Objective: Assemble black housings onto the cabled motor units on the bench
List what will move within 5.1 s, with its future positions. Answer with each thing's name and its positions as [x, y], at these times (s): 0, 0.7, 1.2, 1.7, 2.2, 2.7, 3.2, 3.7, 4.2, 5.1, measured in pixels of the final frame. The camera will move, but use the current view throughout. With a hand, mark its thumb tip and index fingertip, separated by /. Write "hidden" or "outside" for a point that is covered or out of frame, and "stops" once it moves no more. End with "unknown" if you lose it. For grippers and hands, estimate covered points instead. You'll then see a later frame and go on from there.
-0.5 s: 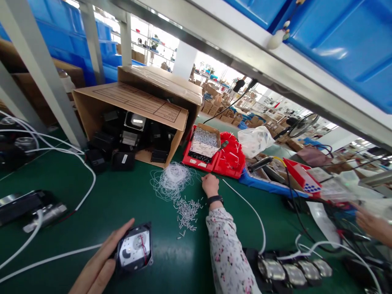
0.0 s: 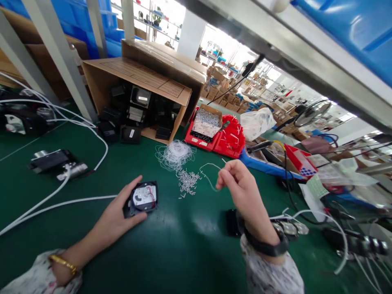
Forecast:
motor unit with metal valve and white cable: [143, 198] [145, 201] [166, 215] [177, 229] stops
thin white gasket ring: [210, 176] [189, 248] [189, 225] outside [176, 234] [178, 226] [177, 227] [177, 228] stops
left hand: [145, 207]/[140, 177] [150, 215]/[143, 180] [168, 239]/[167, 198] [178, 252]/[179, 209] [178, 258]/[178, 208] [178, 254]/[172, 200] [177, 252]/[171, 207] [175, 249]/[168, 216] [176, 251]/[173, 207] [174, 251]/[173, 219]
right hand: [221, 170]/[225, 175] [192, 236]/[188, 229] [202, 218]/[201, 226] [180, 275]/[181, 289] [192, 221]/[194, 227] [188, 208]/[187, 213] [177, 206]/[173, 210] [176, 205]/[178, 212] [174, 205]/[183, 207] [189, 212]/[184, 214]

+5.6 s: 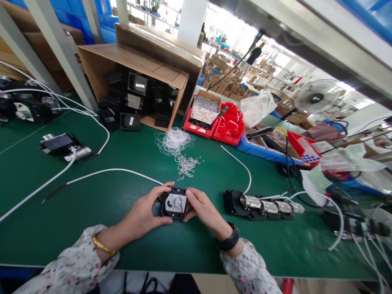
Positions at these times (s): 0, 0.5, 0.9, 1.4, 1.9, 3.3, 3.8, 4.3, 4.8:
motor unit with metal valve and white cable: [175, 203] [161, 179] [161, 181] [161, 175] [149, 162] [146, 160] [148, 161] [148, 164] [140, 164]
black housing cover: [130, 122] [130, 122] [130, 122] [130, 122] [130, 122] [165, 136] [197, 205] [182, 186] [151, 165]
thin white gasket ring: [175, 203] [161, 179] [161, 181] [161, 175] [149, 162] hidden hidden hidden hidden
left hand: [171, 219]/[171, 191] [158, 182]/[156, 161] [158, 164]/[158, 167] [153, 170]/[159, 158] [140, 166]/[148, 147] [141, 171]/[145, 144] [144, 170]/[147, 144] [146, 178]/[148, 149] [146, 176]/[149, 146]
right hand: [184, 191]/[181, 199] [172, 175]/[169, 171] [170, 173]/[169, 168] [171, 175]/[174, 163] [157, 166]/[164, 152] [168, 131]/[168, 132] [198, 216]/[196, 211] [179, 194]/[185, 168] [152, 167]/[168, 151]

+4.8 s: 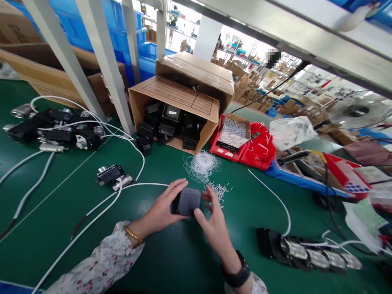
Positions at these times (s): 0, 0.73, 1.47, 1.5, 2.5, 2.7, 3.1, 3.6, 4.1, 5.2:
motor unit with metal valve and white cable: [181, 203] [177, 202] [177, 203] [179, 203] [207, 233] stops
black housing cover: [190, 202] [172, 215] [173, 219] [176, 221] [203, 246] stops
left hand: [186, 215]/[188, 183] [173, 221]/[176, 199] [171, 224]/[168, 198] [171, 222]/[168, 197] [213, 212]/[216, 211] [213, 211]/[214, 212] [200, 202]/[200, 203] [200, 216]/[202, 220] [195, 222]/[203, 222] [188, 250]/[190, 253]
right hand: [194, 209]/[205, 187] [171, 232]/[180, 209] [180, 229]/[182, 208] [183, 227]/[182, 208] [223, 207]/[224, 209] [229, 209]/[229, 212] [224, 223]/[220, 221] [223, 228]/[218, 228] [222, 231]/[214, 227] [227, 257]/[223, 255]

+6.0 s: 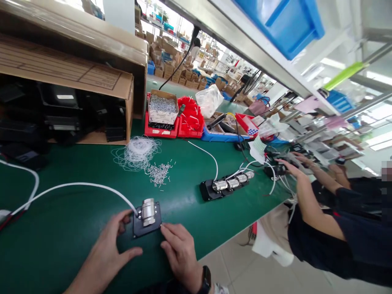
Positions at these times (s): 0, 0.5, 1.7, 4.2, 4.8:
motor unit with metal valve and white cable: [148, 215] [148, 214] [163, 223] hidden [210, 180]
black housing cover: [147, 228] [148, 227] [161, 230] hidden [196, 185]
motor unit with metal valve and white cable: outside outside hidden outside [95, 214]
left hand: [137, 239]/[129, 212] [108, 196]/[114, 184] [185, 198]/[188, 183] outside [79, 246]/[68, 205]
right hand: [163, 242]/[159, 228] [171, 239]/[165, 228] [147, 233]/[158, 201] [94, 217]/[100, 219] [105, 205]/[110, 193]

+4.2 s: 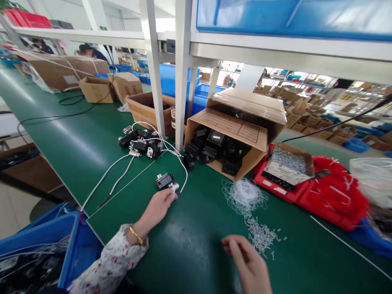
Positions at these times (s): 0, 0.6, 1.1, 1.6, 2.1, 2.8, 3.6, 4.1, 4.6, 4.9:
motor unit with metal valve and white cable: [166, 182] [218, 231] [208, 215] [206, 213] [208, 214] [228, 233] [220, 231] [220, 229] [221, 234] [221, 233]
thin white gasket ring: hidden hidden hidden [234, 193] [255, 188] [253, 293] [245, 266] [224, 233] [221, 236] [220, 235]
left hand: [178, 196]/[179, 202] [204, 250]/[207, 211] [206, 229]/[199, 204] [206, 228]/[200, 203] [206, 227]/[201, 202] [219, 252]/[219, 216] [222, 261]/[222, 219] [222, 260]/[221, 218] [216, 256]/[216, 209] [217, 256]/[213, 211]
right hand: [224, 239]/[218, 240] [227, 232]/[226, 222] [248, 196]/[244, 196] [239, 177]/[236, 179] [269, 180]/[270, 183] [264, 282]/[263, 267] [255, 250]/[257, 262] [235, 230]/[236, 234] [229, 222]/[226, 222] [219, 217]/[218, 220]

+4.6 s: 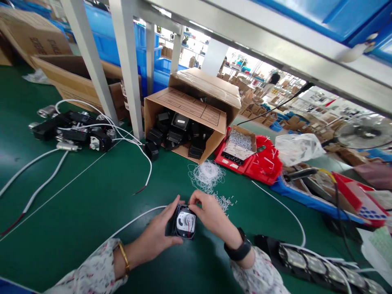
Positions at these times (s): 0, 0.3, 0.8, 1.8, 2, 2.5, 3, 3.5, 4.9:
left hand: [181, 241]/[181, 196] [182, 241]/[178, 199] [181, 243]/[178, 201] [182, 229]/[184, 208] [183, 215]/[185, 208] [184, 206]/[185, 205] [176, 225]/[180, 195] [179, 226]/[180, 196] [183, 237]/[182, 199]
right hand: [193, 205]/[190, 207] [183, 204]/[182, 207] [182, 203]/[183, 206] [195, 210]/[189, 212] [194, 209]/[189, 213] [198, 214]/[192, 209] [195, 230]/[197, 203] [194, 231]/[197, 203] [192, 240]/[197, 210]

